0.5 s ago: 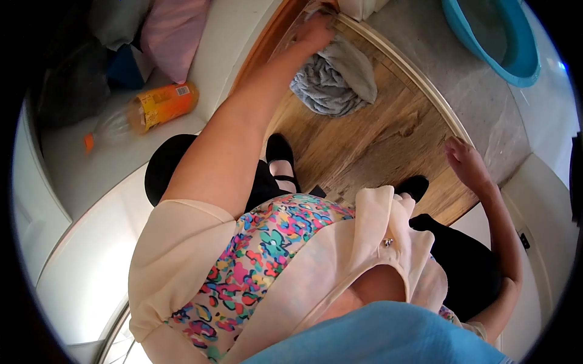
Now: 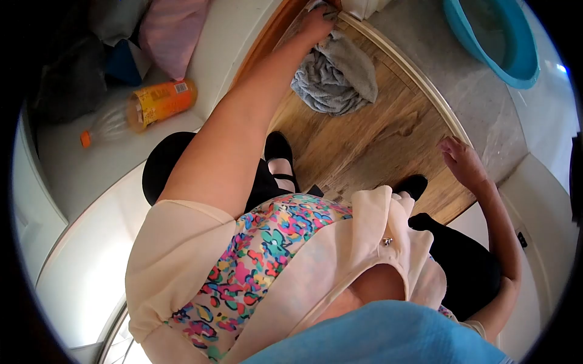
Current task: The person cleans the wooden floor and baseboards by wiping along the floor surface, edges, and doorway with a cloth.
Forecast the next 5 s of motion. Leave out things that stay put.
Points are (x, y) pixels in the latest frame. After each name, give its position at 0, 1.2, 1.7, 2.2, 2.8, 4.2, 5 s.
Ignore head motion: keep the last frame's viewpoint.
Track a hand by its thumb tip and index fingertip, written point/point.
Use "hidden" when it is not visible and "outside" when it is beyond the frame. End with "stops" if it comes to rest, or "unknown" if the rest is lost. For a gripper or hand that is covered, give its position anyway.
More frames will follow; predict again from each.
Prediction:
gray cleaning cloth: (334, 75) (335, 68) (336, 70) (330, 68) (323, 73) (292, 86) (295, 74)
left hand: (329, 16)/(334, 11) outside (340, 11)/outside outside (277, 64)/(259, 40) (234, 77)/(208, 76) (271, 10)/outside
right hand: (446, 152)/(446, 147) (452, 156)/(451, 150) (448, 155)/(448, 151) (443, 150)/(441, 144) (440, 141)/(438, 136) (430, 146)/(430, 141) (438, 150)/(436, 148)

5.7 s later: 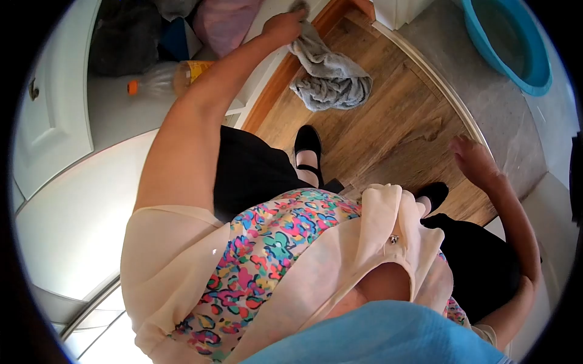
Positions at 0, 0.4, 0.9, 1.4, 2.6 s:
left hand: (290, 25)/(298, 14) (288, 25)/(302, 16) (279, 23)/(286, 12) (294, 24)/(299, 16) (322, 75)/(304, 59)

